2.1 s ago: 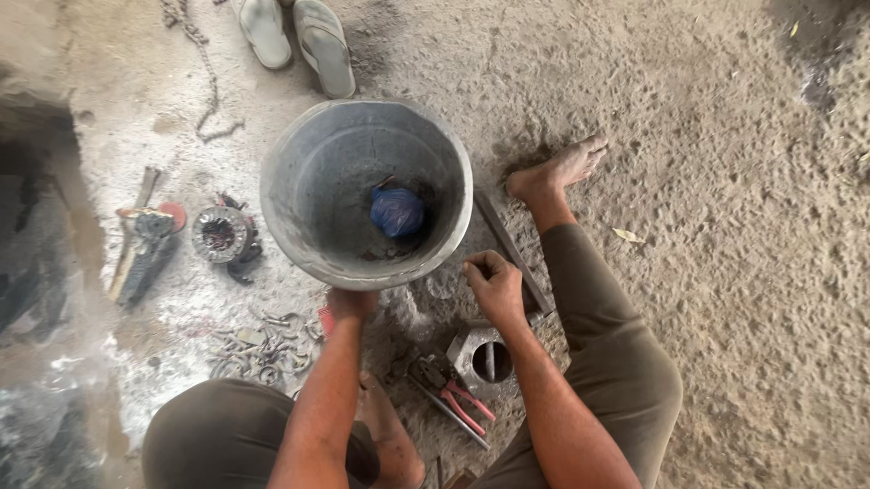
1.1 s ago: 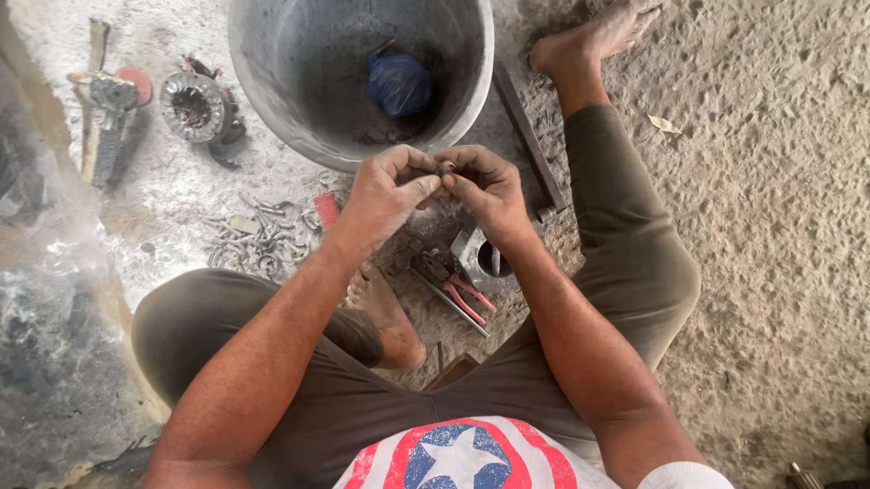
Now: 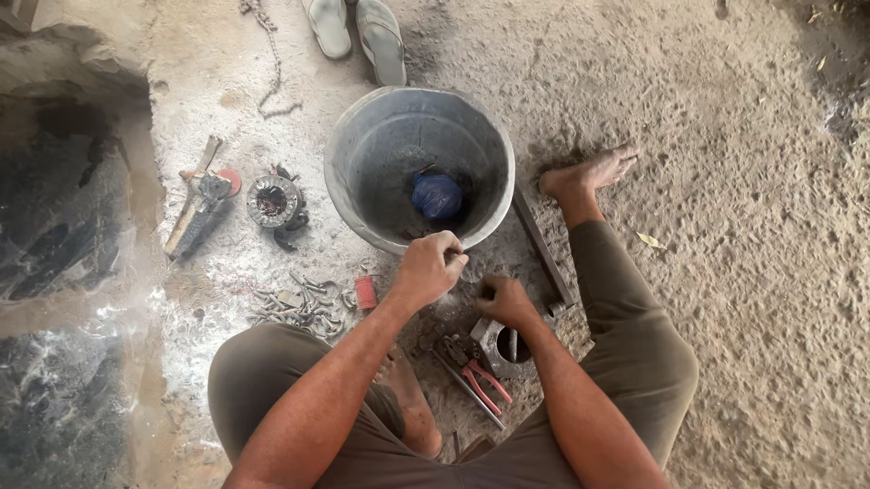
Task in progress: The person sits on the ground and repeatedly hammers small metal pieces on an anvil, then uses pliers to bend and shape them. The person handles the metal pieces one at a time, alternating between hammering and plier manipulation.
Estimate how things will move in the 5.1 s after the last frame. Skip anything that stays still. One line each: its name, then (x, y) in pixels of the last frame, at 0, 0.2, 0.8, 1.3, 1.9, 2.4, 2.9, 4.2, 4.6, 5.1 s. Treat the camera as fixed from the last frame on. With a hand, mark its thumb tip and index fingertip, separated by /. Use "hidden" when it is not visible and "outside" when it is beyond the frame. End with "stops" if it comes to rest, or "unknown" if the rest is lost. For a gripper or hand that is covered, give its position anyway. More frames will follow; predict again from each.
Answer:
small metal piece: (455, 254) (456, 259) hidden hidden hidden hidden hidden hidden hidden (477, 276)
left hand: (463, 258)/(456, 254) (466, 264)/(458, 259) (453, 297)/(446, 278) (427, 325)/(426, 307) (418, 333)/(422, 311) (450, 322)/(449, 294) (441, 286)/(434, 275) (466, 314)/(468, 305) (458, 310)/(461, 301) (471, 282)/(477, 271)
right hand: (482, 303)/(483, 296) (487, 314)/(491, 307) (542, 250)/(543, 240) (668, 362)/(670, 356) (542, 384)/(546, 382) (566, 413)/(577, 411) (670, 304)/(678, 298) (449, 329)/(453, 325) (447, 348)/(450, 346) (488, 288)/(493, 287)

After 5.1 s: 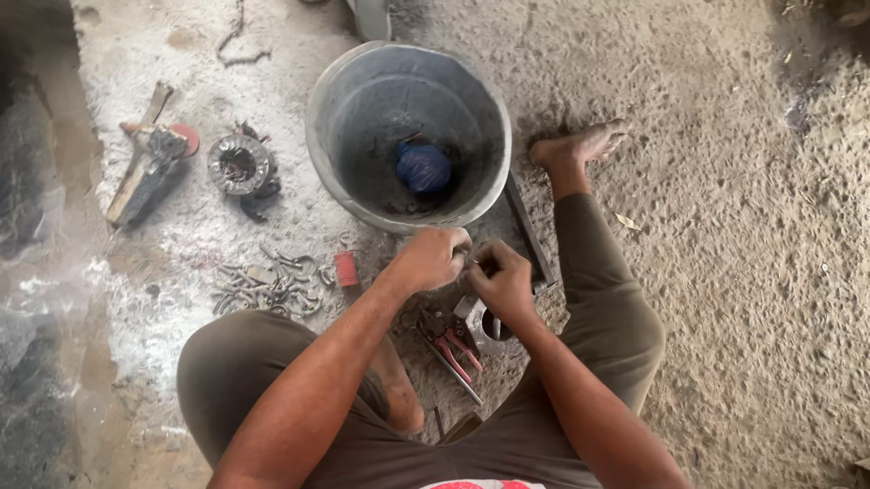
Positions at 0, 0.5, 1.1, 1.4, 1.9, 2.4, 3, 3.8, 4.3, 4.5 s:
large hexagonal steel nut anvil: (488, 323) (488, 323) (488, 323) (488, 323) (488, 323) (484, 321) (474, 291) (470, 266) stops
steel-handled hammer: (443, 364) (443, 364) (443, 364) (443, 364) (443, 364) (443, 364) (443, 364) (447, 363) (439, 343) (445, 332)
small metal piece: (465, 254) (470, 251) (473, 249) (470, 246) (452, 225) (414, 179) hidden hidden hidden hidden
left hand: (459, 261)/(465, 249) (472, 261)/(471, 246) (468, 257)/(469, 244) (466, 250)/(467, 239) (466, 227)/(461, 218) (421, 184)/(421, 179) (412, 211)/(414, 210) (424, 259)/(436, 258) (426, 279)/(434, 277) (421, 276)/(424, 277)
right hand: (475, 266)/(479, 265) (486, 250)/(492, 248) (480, 254)/(486, 244) (480, 256)/(486, 244) (502, 260)/(502, 259) (476, 287)/(479, 296) (491, 253)/(480, 271) (439, 355)/(444, 345) (426, 350)/(429, 342) (440, 348)/(449, 339)

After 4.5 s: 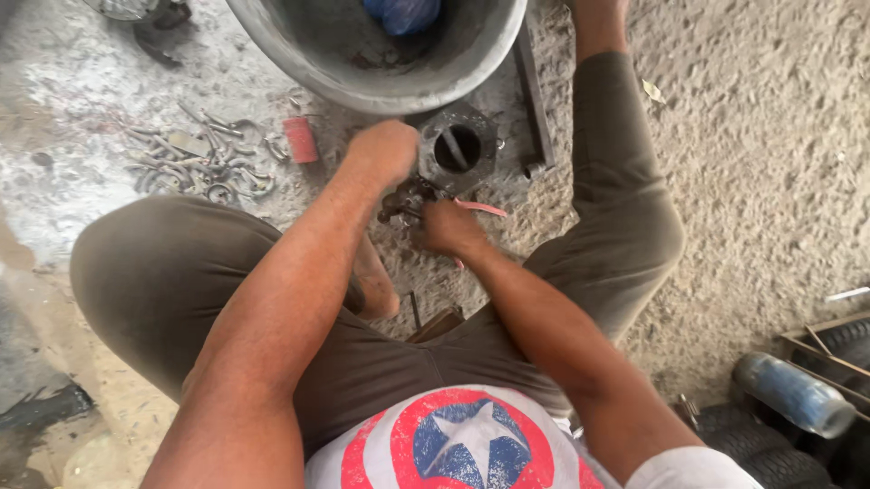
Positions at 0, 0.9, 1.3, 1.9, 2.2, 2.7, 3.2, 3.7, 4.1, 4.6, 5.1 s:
steel-handled hammer: (424, 217) (470, 162) (473, 162) (455, 174) (465, 167) (454, 170) (468, 154) (456, 162) (454, 164) (464, 163) (466, 165)
left hand: (398, 149)/(401, 150) (416, 128)/(413, 116) (422, 137)/(417, 126) (419, 123)/(418, 116) (420, 126)/(418, 128) (416, 133)/(419, 120) (422, 123)/(420, 111) (423, 145)/(418, 129) (419, 153)/(420, 127) (422, 145)/(416, 135) (417, 139)/(416, 130)
right hand: (418, 232)/(428, 222) (454, 163)/(454, 184) (456, 162)/(451, 179) (443, 165)/(447, 183) (448, 160)/(450, 183) (440, 158)/(441, 179) (454, 142)/(452, 170) (442, 160)/(447, 184) (440, 162)/(447, 186) (448, 160)/(447, 182) (450, 161)/(446, 175)

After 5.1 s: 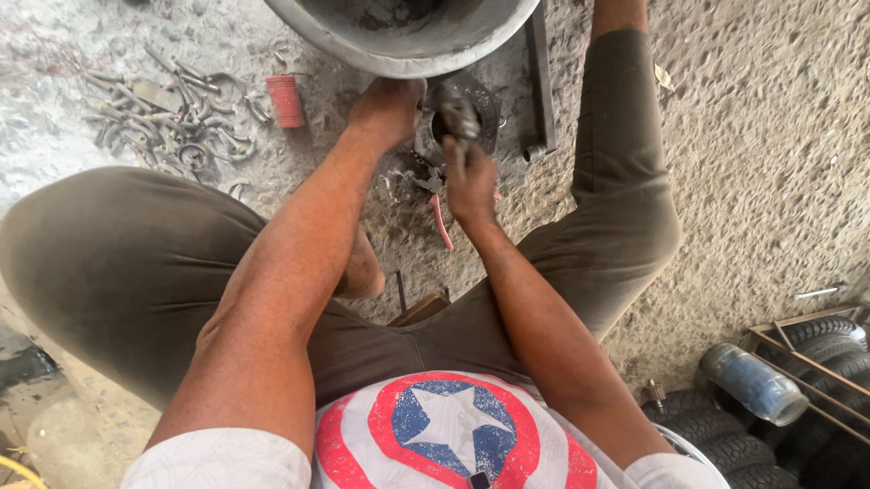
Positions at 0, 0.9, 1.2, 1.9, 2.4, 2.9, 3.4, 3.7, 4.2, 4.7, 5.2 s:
steel-handled hammer: (464, 143) (475, 135) (450, 146) (449, 145) (456, 139) (456, 137) (448, 144) (458, 140) (432, 175) (414, 187) (414, 187)
left hand: (413, 109)/(412, 99) (413, 105)/(413, 101) (405, 105)/(414, 90) (407, 108)/(410, 102) (406, 99)/(409, 95) (411, 99)/(414, 91) (402, 97)/(411, 87) (409, 92)/(410, 92) (420, 81)/(420, 63) (428, 121)/(424, 104) (411, 121)/(423, 100)
right hand: (447, 137)/(441, 150) (458, 135)/(448, 153) (437, 138)/(438, 158) (437, 137)/(435, 159) (444, 133)/(440, 152) (442, 133)/(440, 160) (435, 142)/(438, 169) (444, 138)/(441, 161) (413, 176)/(426, 173) (443, 136)/(445, 127) (436, 139)/(439, 136)

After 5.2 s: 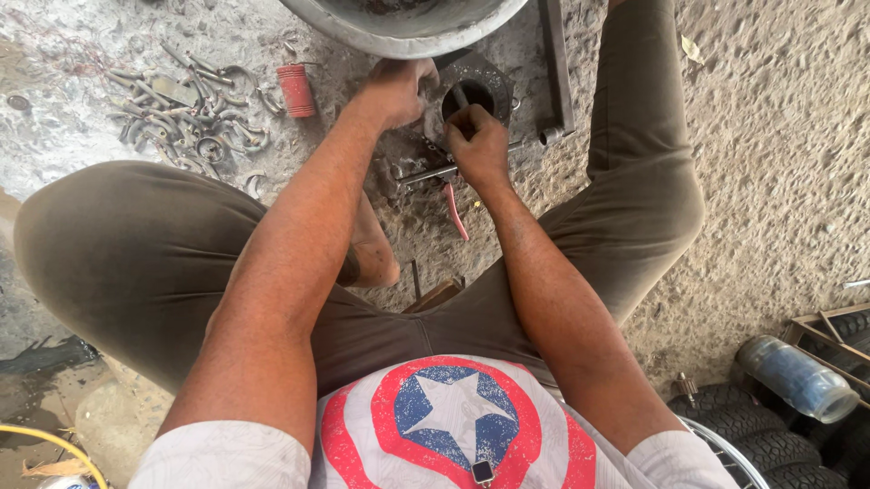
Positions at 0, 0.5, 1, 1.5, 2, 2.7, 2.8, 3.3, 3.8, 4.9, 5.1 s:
small metal piece: hidden hidden hidden (415, 104) (431, 116) hidden hidden hidden hidden (424, 119) (419, 100)
left hand: (423, 107)/(434, 86) (392, 108)/(398, 107) (396, 120)/(398, 121) (397, 114)/(404, 105) (400, 103)/(385, 62) (428, 137)/(421, 100) (429, 138)/(421, 102) (428, 139)/(419, 106) (428, 145)/(419, 100) (416, 133)/(409, 98) (417, 117)/(417, 86)
right hand: (449, 125)/(451, 122) (450, 120)/(454, 120) (442, 108)/(448, 109) (421, 116)/(422, 103) (429, 123)/(435, 113) (450, 129)/(451, 119) (449, 127)/(450, 117) (442, 129)/(447, 116) (433, 131)/(441, 118) (425, 124)/(435, 121) (427, 113)/(431, 115)

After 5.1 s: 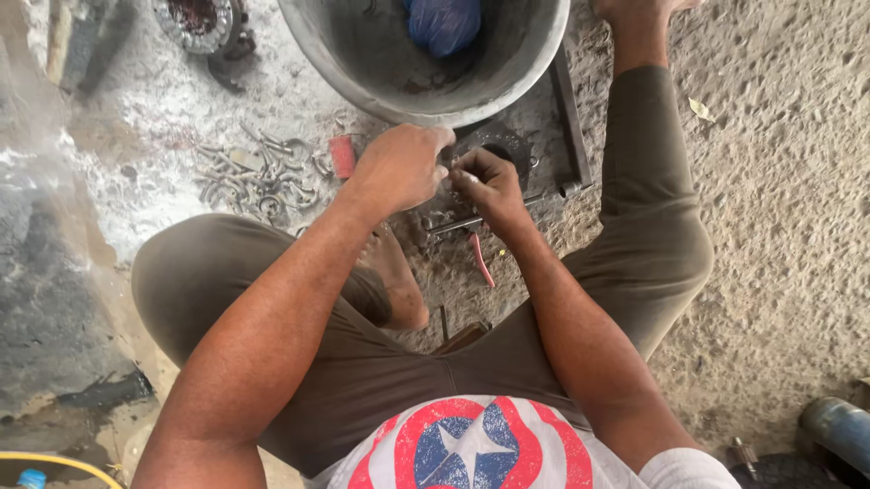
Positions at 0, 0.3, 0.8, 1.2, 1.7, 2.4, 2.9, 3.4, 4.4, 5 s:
steel-handled hammer: (457, 224) (457, 224) (457, 224) (457, 224) (461, 224) (464, 259) stops
red-handled pliers: (477, 239) (477, 239) (477, 239) (477, 239) (477, 239) (477, 239) (495, 253) (493, 252) hidden (535, 277)
small metal piece: (447, 162) (455, 161) (454, 164) (459, 164) (462, 171) (461, 157) (459, 149) (461, 145) hidden (453, 133)
left hand: (445, 176)/(445, 150) (451, 161)/(452, 155) (449, 155)/(449, 150) (458, 160)/(460, 155) (455, 165)/(456, 159) (457, 160)/(465, 154) (448, 156)/(472, 141) (454, 146)/(468, 138) (459, 147)/(471, 142) (447, 145)/(470, 127)
right hand: (454, 172)/(458, 174) (453, 172)/(455, 173) (438, 204)/(443, 195) (438, 224)/(446, 214) (449, 246)/(444, 218) (458, 250)/(483, 241) (466, 238)/(469, 237) (471, 245)/(473, 237) (500, 247)/(499, 243) (579, 278)/(585, 267)

